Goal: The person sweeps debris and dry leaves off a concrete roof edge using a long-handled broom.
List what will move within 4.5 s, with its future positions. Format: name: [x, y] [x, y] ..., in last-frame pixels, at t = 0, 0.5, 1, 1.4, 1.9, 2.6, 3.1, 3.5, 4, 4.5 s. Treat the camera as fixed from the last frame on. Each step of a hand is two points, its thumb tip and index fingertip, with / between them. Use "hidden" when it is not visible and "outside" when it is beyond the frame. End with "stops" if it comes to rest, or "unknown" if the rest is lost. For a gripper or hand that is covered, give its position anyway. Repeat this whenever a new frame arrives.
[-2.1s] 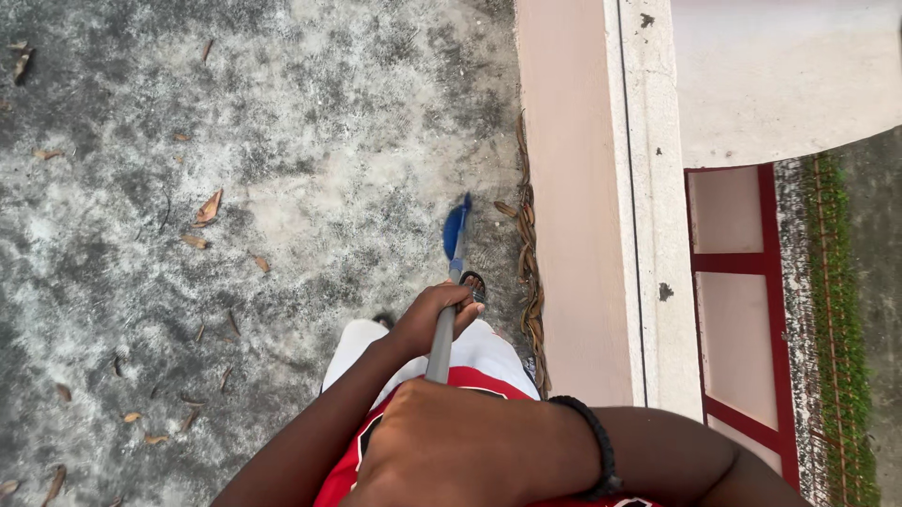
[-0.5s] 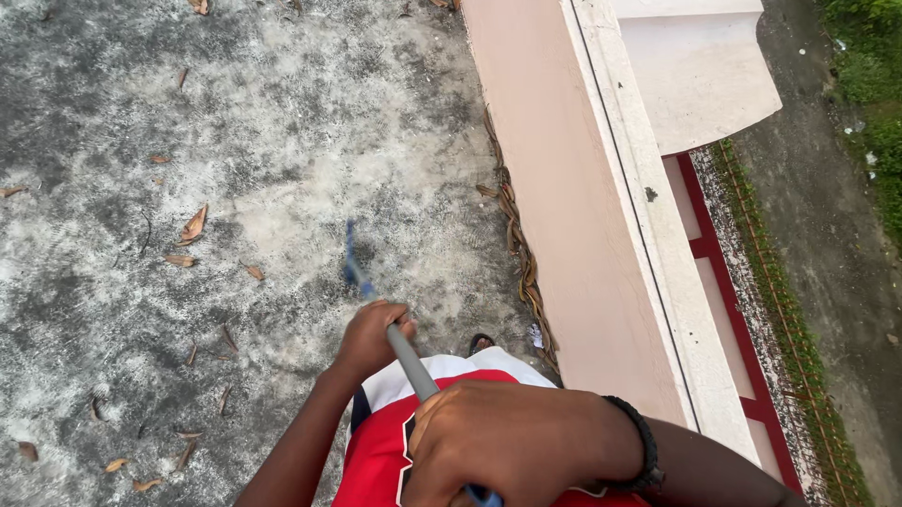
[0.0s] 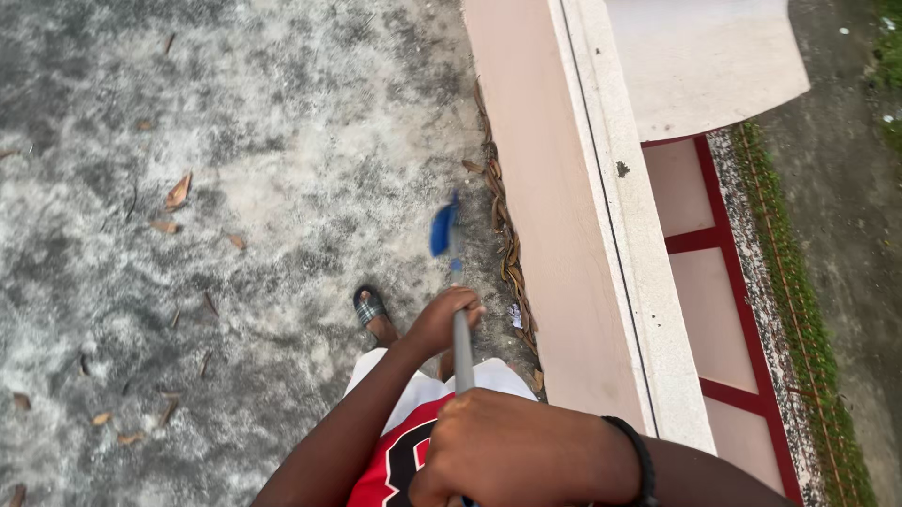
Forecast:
blue broom with long grey handle: [461, 327] [428, 353] [422, 361] [417, 373] [348, 382] [451, 389] [489, 417] [471, 423] [364, 416] [443, 455]
left hand: [483, 313]/[468, 321] [439, 327]/[421, 340] [467, 338]/[448, 348] [480, 350]/[460, 354] [397, 345]/[384, 358] [474, 367]/[463, 365] [501, 378]/[504, 374] [499, 366]/[502, 361] [394, 342]/[402, 331] [486, 380]/[493, 376]
right hand: outside/[474, 498] outside outside outside outside unknown

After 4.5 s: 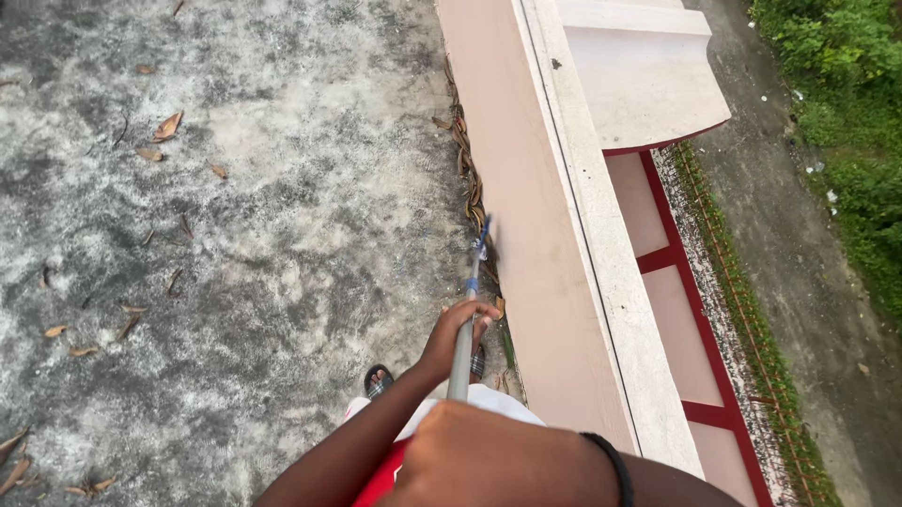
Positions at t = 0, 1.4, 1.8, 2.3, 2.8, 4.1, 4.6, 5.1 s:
blue broom with long grey handle: [464, 338] [490, 360] [430, 336] [467, 304] [407, 330] [553, 304] [437, 257] [467, 252]
left hand: [485, 317]/[490, 314] [514, 354]/[516, 341] [416, 332]/[425, 313] [492, 305]/[504, 300] [420, 302]/[427, 295] [549, 283]/[551, 279] [453, 259]/[461, 250] [485, 265]/[494, 258]

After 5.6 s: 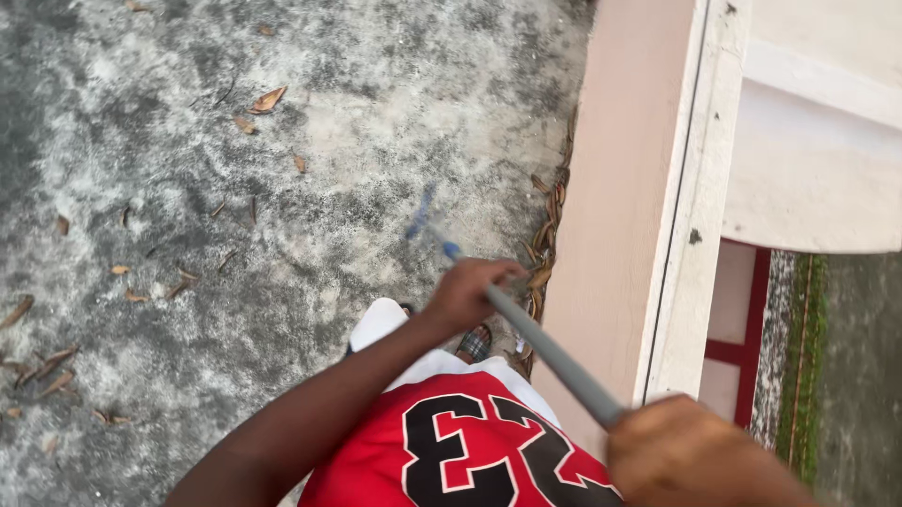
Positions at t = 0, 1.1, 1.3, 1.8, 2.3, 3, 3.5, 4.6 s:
blue broom with long grey handle: [503, 304] [390, 224] [379, 224] [347, 199] [454, 253] [245, 162] [318, 177] [399, 210]
broad orange-brown dry leaf: [268, 100] [268, 100] [268, 100] [268, 100] [268, 100] [268, 100] [183, 71] [249, 71]
left hand: [511, 295]/[523, 276] [467, 236]/[476, 238] [463, 243]/[470, 239] [389, 200]/[394, 198] [492, 275]/[506, 272] [304, 171]/[314, 169] [380, 204]/[386, 200] [456, 221]/[464, 220]
right hand: [610, 502]/[656, 494] [165, 282]/[174, 282] [107, 297]/[129, 301] [325, 263]/[386, 288] [324, 320]/[390, 326] [175, 230]/[225, 241] [186, 236]/[231, 255] [226, 275]/[277, 290]

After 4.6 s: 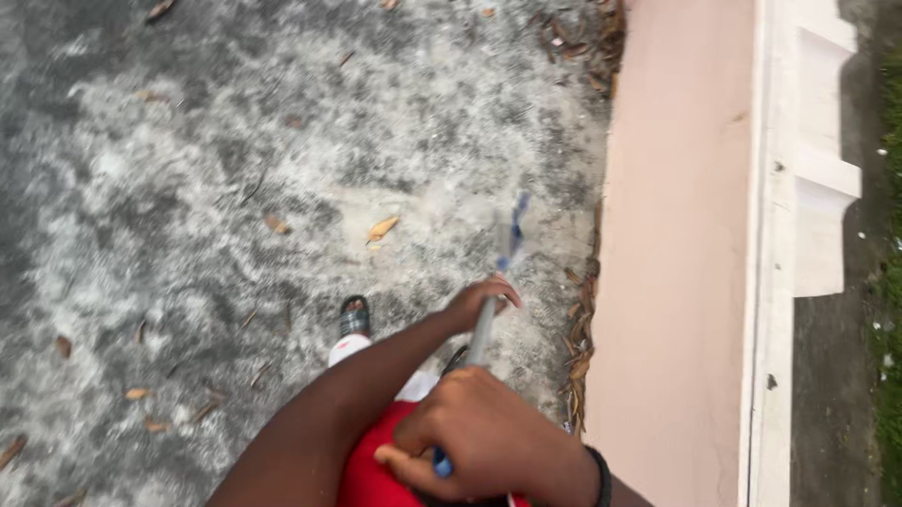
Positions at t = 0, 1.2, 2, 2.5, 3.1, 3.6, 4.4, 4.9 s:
blue broom with long grey handle: [485, 321] [492, 311] [470, 333] [483, 272] [401, 245] [492, 217] [417, 202] [530, 180]
broad orange-brown dry leaf: [382, 228] [382, 228] [455, 247] [548, 285] stops
left hand: [505, 305]/[515, 306] [520, 308]/[535, 308] [488, 339]/[504, 334] [493, 266]/[507, 268] [412, 246]/[419, 247] [537, 258]/[538, 261] [422, 231]/[409, 229] [539, 212]/[517, 204]
right hand: [394, 463]/[446, 471] [358, 477]/[416, 468] [397, 484]/[428, 464] [429, 449]/[428, 439] [349, 273]/[421, 305] [336, 221]/[379, 235] [400, 239]/[432, 244] [458, 262]/[484, 255]

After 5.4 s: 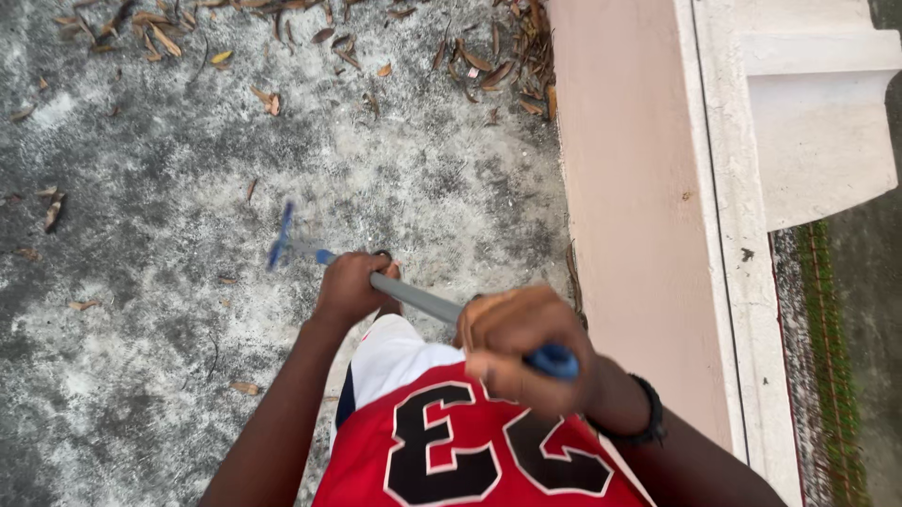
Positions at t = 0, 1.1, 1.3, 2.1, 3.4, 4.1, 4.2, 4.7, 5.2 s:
blue broom with long grey handle: [392, 287] [358, 253] [323, 256] [478, 248] [433, 194] [337, 184] [358, 191] [479, 215] [403, 234]
left hand: [399, 270]/[388, 282] [399, 241]/[392, 252] [363, 243]/[348, 260] [510, 249]/[486, 255] [499, 229]/[475, 229] [377, 194]/[366, 208] [394, 202]/[389, 214] [516, 242]/[501, 241] [436, 244]/[424, 243]
right hand: [472, 379]/[535, 388] [345, 413]/[412, 396] [309, 369]/[395, 370] [426, 410]/[450, 393] [243, 251]/[316, 245] [264, 236]/[356, 229] [269, 239]/[350, 240] [337, 268]/[397, 263] [385, 370]/[396, 355]

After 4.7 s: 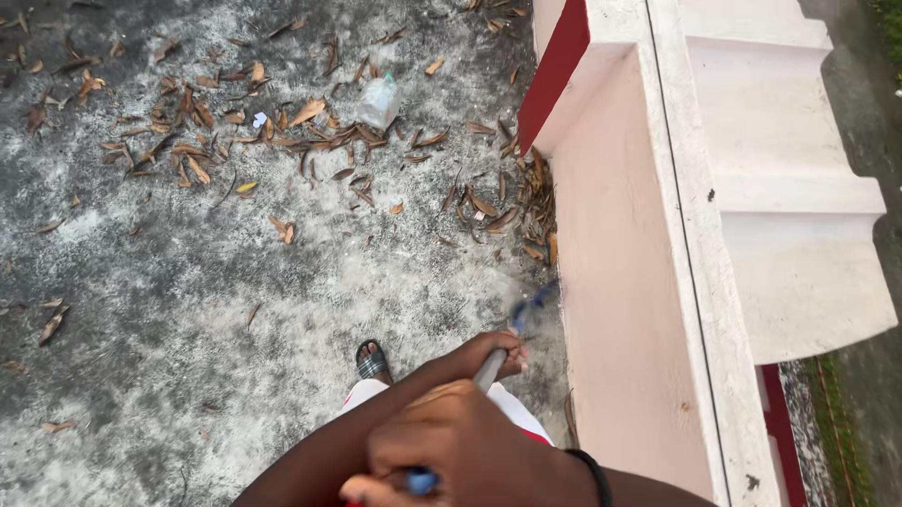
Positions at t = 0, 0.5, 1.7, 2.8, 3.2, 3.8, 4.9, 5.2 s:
blue broom with long grey handle: [492, 365] [419, 384] [438, 371] [402, 381] [315, 369] [392, 403] [406, 433] [465, 441]
left hand: [523, 366]/[508, 363] [445, 370]/[433, 366] [483, 371]/[464, 364] [447, 367]/[424, 367] [364, 349]/[348, 357] [441, 374]/[425, 377] [434, 398]/[424, 400] [515, 410]/[493, 403]
right hand: [367, 489]/[423, 481] outside outside outside outside outside outside outside

